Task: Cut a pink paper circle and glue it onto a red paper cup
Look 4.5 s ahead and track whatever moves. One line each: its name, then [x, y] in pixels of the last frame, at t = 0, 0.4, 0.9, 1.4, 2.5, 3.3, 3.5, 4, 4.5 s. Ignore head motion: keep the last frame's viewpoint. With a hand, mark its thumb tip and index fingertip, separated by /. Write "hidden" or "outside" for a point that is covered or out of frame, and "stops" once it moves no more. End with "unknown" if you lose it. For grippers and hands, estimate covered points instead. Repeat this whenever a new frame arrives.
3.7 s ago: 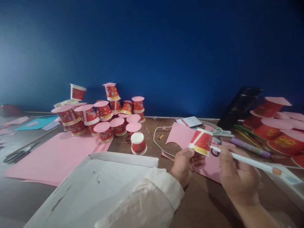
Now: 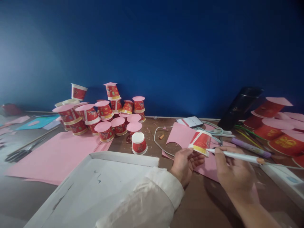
red paper cup: [200, 142] [202, 143] [203, 143] [204, 141] [210, 147] [195, 146] [195, 146] [190, 142] [192, 132]
white marker with orange end: [235, 156] [232, 156] [233, 158] [230, 150] [233, 156] [211, 152] [215, 153] [249, 137] [234, 138]
left hand: [194, 148]/[197, 149] [195, 148]/[197, 151] [196, 148]/[199, 151] [192, 148]/[195, 149] [216, 157]/[223, 150] [182, 138]/[198, 138] [181, 136]/[198, 135] [176, 132]/[192, 130] [191, 130]/[196, 128]
right hand: [218, 149]/[218, 150] [214, 149]/[214, 150] [215, 151]/[214, 150] [220, 141]/[218, 138] [222, 141]/[209, 139] [200, 144]/[198, 140] [207, 143]/[205, 139] [230, 126]/[226, 121] [221, 131]/[213, 127]

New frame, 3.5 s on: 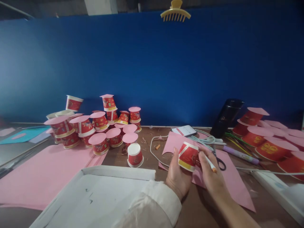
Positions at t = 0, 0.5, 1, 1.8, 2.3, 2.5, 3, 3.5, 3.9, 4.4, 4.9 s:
red paper cup: [189, 156] [185, 152] [185, 142] [188, 146] stops
white marker with orange end: [209, 162] [234, 148] [223, 148] [216, 151] [214, 152] [213, 152] [213, 150] [215, 151] [213, 150] stops
left hand: [176, 146]/[192, 145] [171, 143]/[186, 140] [185, 141]/[189, 137] [180, 141]/[190, 139] [177, 141]/[188, 140] [178, 142]/[188, 140] [182, 142]/[190, 141] stops
right hand: [200, 153]/[198, 148] [217, 137]/[214, 132] [211, 141]/[204, 137] [205, 146]/[201, 141] [202, 147]/[200, 142] [202, 146]/[200, 142] [202, 145]/[200, 142] [202, 145]/[201, 142] [201, 145]/[200, 143] [200, 145]/[200, 143] [199, 146]/[198, 144]

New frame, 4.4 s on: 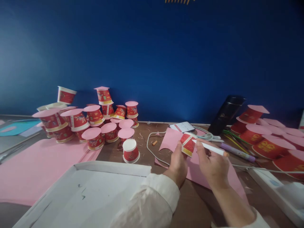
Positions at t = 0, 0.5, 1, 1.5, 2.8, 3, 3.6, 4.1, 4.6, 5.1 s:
white marker with orange end: [210, 148] [210, 148] [208, 148] [223, 149] [214, 147] [214, 147] [213, 147] [211, 148] stops
right hand: [199, 142]/[198, 140] [198, 143]/[196, 141] [196, 144]/[195, 142] [208, 141]/[206, 139] [200, 143]/[199, 143] [200, 143]/[199, 144] [200, 143]/[199, 144] [198, 143]/[197, 142] [196, 144]/[196, 144] [196, 145]/[195, 145]

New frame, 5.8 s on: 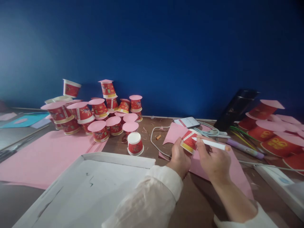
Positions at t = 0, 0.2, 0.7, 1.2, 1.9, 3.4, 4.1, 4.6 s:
left hand: [181, 136]/[189, 134] [181, 136]/[190, 134] [181, 135]/[190, 132] [180, 135]/[190, 133] [191, 139]/[192, 136] stops

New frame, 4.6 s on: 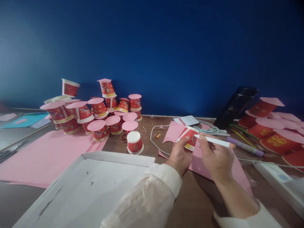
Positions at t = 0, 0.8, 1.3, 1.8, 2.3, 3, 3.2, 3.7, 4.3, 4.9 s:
red paper cup: [189, 138] [189, 138] [190, 139] [189, 139] [189, 139] [193, 140] [196, 142] [197, 141] [189, 136] [191, 138]
white marker with orange end: [215, 141] [220, 142] [218, 141] [216, 141] [214, 141] [221, 140] [221, 144] [220, 144] [224, 142] [221, 143]
left hand: [192, 137]/[192, 133] [193, 137]/[193, 133] [195, 138]/[193, 134] [195, 138]/[193, 134] [195, 138]/[192, 134] [193, 137]/[194, 134] [193, 137]/[195, 135] [201, 140]/[202, 136] [195, 136]/[194, 132] [188, 134]/[189, 133]
right hand: [201, 137]/[200, 137] [206, 136]/[205, 133] [204, 136]/[204, 135] [202, 136]/[201, 136] [201, 137]/[200, 138] [213, 131]/[211, 129] [209, 130]/[202, 131] [206, 132]/[205, 132] [216, 134]/[216, 127] [208, 136]/[205, 131]

